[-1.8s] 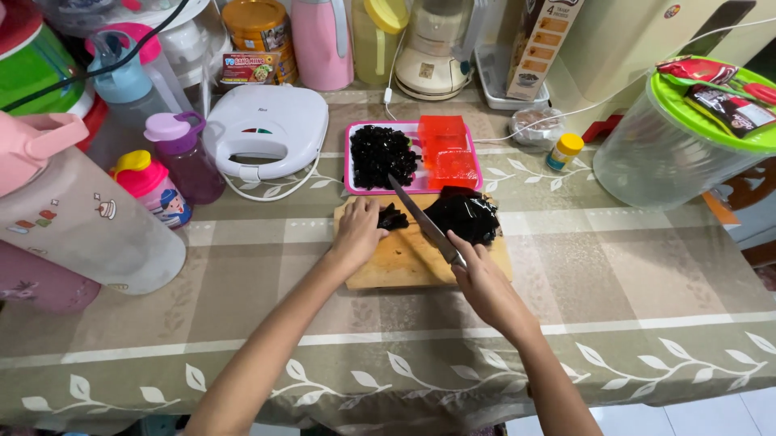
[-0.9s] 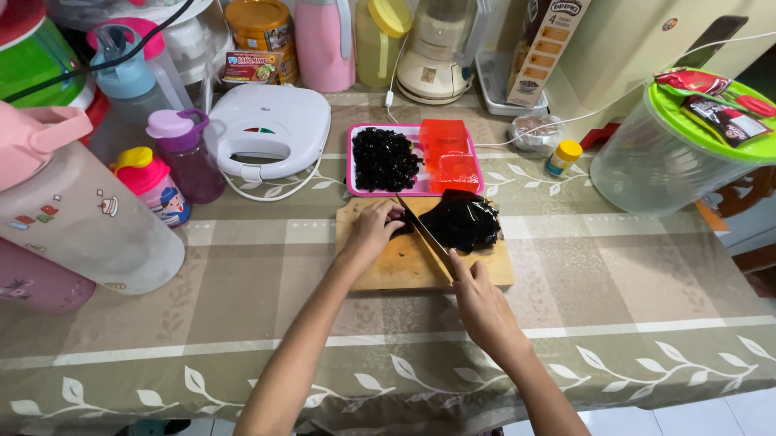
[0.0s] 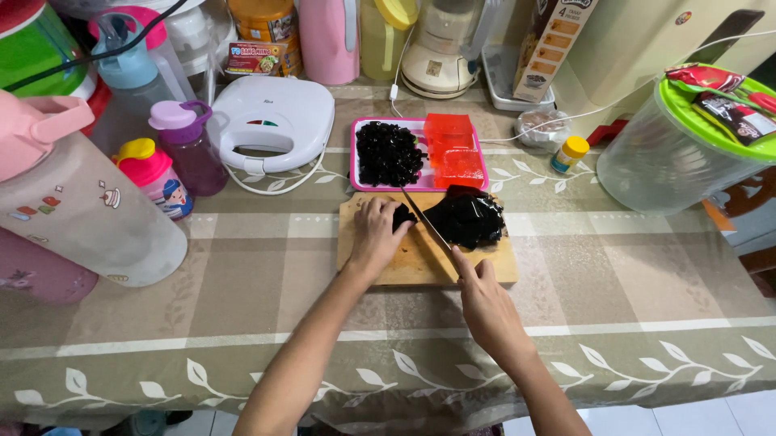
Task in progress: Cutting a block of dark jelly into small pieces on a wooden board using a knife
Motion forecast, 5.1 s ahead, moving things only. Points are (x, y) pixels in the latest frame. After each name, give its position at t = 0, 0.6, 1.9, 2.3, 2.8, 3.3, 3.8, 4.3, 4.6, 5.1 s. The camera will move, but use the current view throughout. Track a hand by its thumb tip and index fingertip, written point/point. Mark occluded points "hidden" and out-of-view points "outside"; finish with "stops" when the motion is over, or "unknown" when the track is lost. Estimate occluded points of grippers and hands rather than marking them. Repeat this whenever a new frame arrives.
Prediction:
kitchen knife with dark handle: (441, 239) (439, 244) (434, 245) (433, 245) (426, 243) (427, 247) (425, 247) (421, 248) stops
left hand: (408, 225)/(397, 210) (409, 227)/(402, 209) (410, 227)/(398, 209) (405, 228)/(395, 212) (406, 228)/(396, 211) (403, 227)/(392, 211) (404, 228)/(390, 213) (399, 229)/(387, 214) (400, 228)/(388, 213) (394, 232)/(382, 214)
right hand: (464, 284)/(456, 251) (461, 287)/(453, 254) (475, 300)/(445, 253) (462, 295)/(449, 256) (459, 293)/(440, 250) (467, 305)/(444, 260) (458, 302)/(440, 259) (466, 311)/(439, 261) (456, 301)/(430, 254) (459, 304)/(435, 262)

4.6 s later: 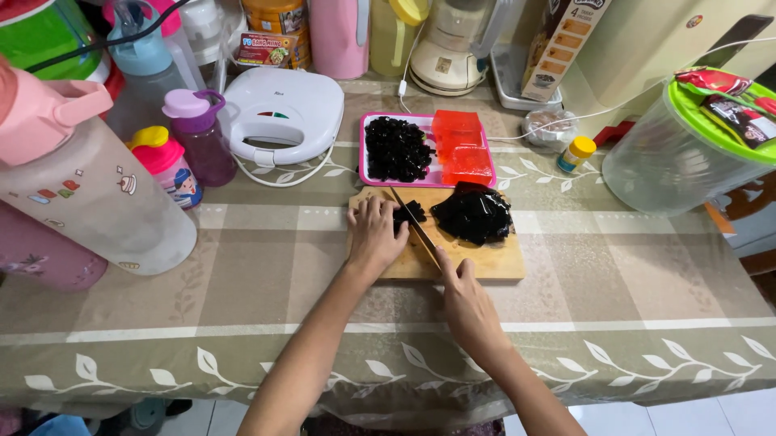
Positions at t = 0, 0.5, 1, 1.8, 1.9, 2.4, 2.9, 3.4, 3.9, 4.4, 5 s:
kitchen knife with dark handle: (428, 242) (428, 243) (423, 242) (419, 243) (422, 245) (420, 245) (417, 247) (417, 250) (419, 256) (475, 280) (449, 258)
left hand: (408, 223)/(396, 208) (402, 227)/(390, 209) (404, 227)/(390, 211) (400, 226)/(386, 213) (400, 229)/(386, 212) (395, 237)/(392, 216) (395, 236)/(387, 217) (391, 236)/(389, 228) (391, 236)/(385, 225) (392, 234)/(382, 207) (396, 241)/(391, 209)
right hand: (464, 296)/(439, 250) (467, 299)/(445, 257) (459, 296)/(438, 252) (450, 295)/(431, 252) (457, 299)/(436, 257) (457, 298)/(436, 257) (453, 298)/(432, 257) (451, 299)/(434, 262) (460, 306)/(437, 270) (517, 306)/(497, 286) (491, 273)/(466, 258)

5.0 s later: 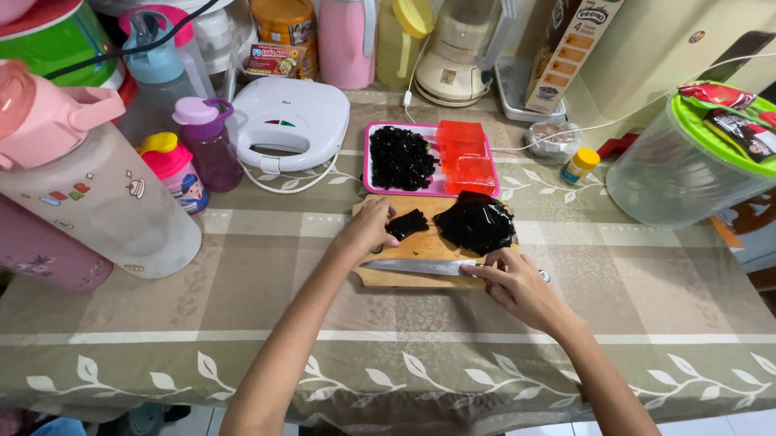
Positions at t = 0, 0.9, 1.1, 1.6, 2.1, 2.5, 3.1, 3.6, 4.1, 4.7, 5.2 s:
small piece of dark jelly: (407, 224) (409, 222) (408, 223) (415, 218) (414, 163) (414, 165) (409, 170) hidden hidden hidden hidden
left hand: (399, 250)/(394, 218) (389, 235)/(391, 213) (387, 231)/(389, 211) (410, 236)/(400, 207) (424, 178)/(416, 153) (400, 162)/(411, 145) (394, 163)/(402, 156) (394, 164)/(401, 156) (411, 211)/(413, 185) (412, 230)/(404, 196) (419, 191)/(417, 166)
right hand: (493, 283)/(468, 268) (432, 237)/(408, 207) (425, 236)/(406, 208) (418, 231)/(410, 209) (415, 168)/(415, 153) (424, 154)/(410, 147) (419, 164)/(413, 154) (409, 225)/(402, 205) (423, 227)/(413, 199) (420, 225)/(415, 204) (409, 188)/(410, 171)

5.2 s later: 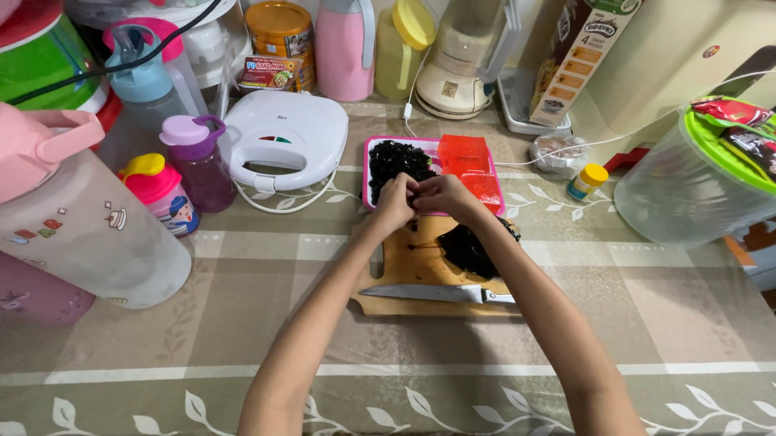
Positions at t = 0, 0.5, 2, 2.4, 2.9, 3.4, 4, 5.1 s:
left hand: (419, 211)/(417, 186) (380, 202)/(394, 184) (368, 225)/(377, 215) (369, 228)/(378, 218) (368, 231)/(377, 220) (369, 231)/(377, 221) (370, 231)/(380, 220) (376, 241)/(383, 236)
right hand: (408, 208)/(409, 190) (407, 221)/(398, 210) (401, 215)/(397, 207) (401, 196)/(395, 185) (393, 200)/(390, 192) (406, 176)/(399, 170) (422, 171)/(413, 157) (467, 229)/(461, 216)

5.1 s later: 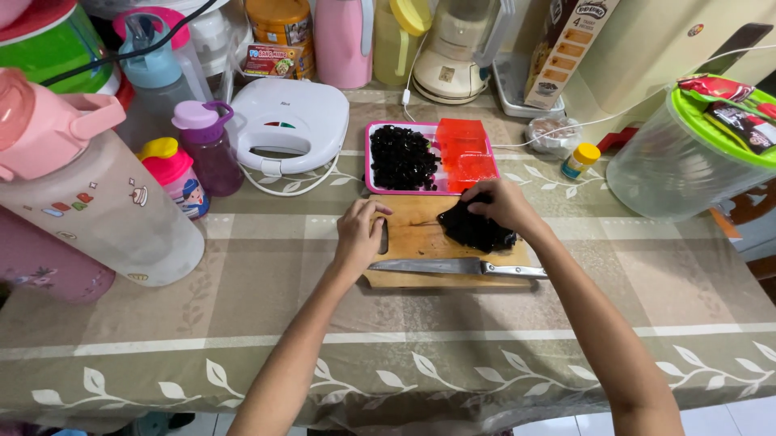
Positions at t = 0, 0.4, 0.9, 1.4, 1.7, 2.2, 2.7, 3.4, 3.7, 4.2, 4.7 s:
kitchen knife with dark handle: (457, 266) (457, 266) (457, 266) (457, 266) (457, 266) (457, 266) (457, 266) (457, 268) (472, 266) (452, 246) (448, 247)
small piece of dark jelly: (480, 201) (427, 218) (410, 229) (413, 228) (411, 228) stops
left hand: (380, 220)/(387, 215) (380, 221)/(387, 213) (379, 222)/(388, 216) (381, 223)/(388, 219) (381, 225)/(389, 220) (380, 222)/(389, 218) (380, 222)/(388, 218) (367, 210)/(374, 205) (365, 209)/(373, 203) (412, 245)/(415, 235) (414, 247)/(418, 234)
right hand: (468, 207)/(461, 195) (418, 222)/(410, 211) (424, 237)/(419, 227) (440, 240)/(438, 225) (417, 231)/(416, 215) (405, 234)/(409, 215) (413, 236)/(413, 229) (488, 284)/(478, 266) (503, 277)/(487, 262) (486, 286)/(463, 255) (484, 285)/(460, 257)

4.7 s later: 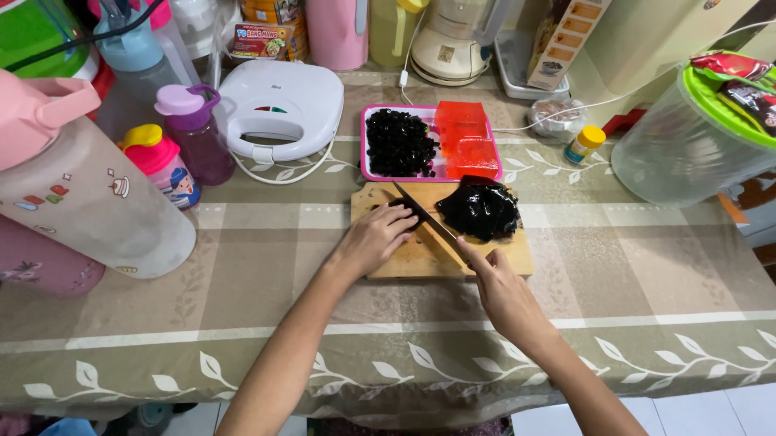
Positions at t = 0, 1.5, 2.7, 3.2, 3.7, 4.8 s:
kitchen knife with dark handle: (446, 236) (435, 234) (436, 243) (490, 220) (471, 193) (472, 201)
left hand: (412, 236)/(416, 223) (408, 236)/(412, 226) (403, 239)/(408, 230) (406, 239)/(414, 206) (401, 238)/(413, 212) (416, 223)/(400, 203)
right hand: (484, 275)/(459, 246) (465, 282)/(446, 238) (482, 296)/(451, 251) (532, 258)/(513, 229) (501, 216)/(487, 190) (500, 221)/(487, 197)

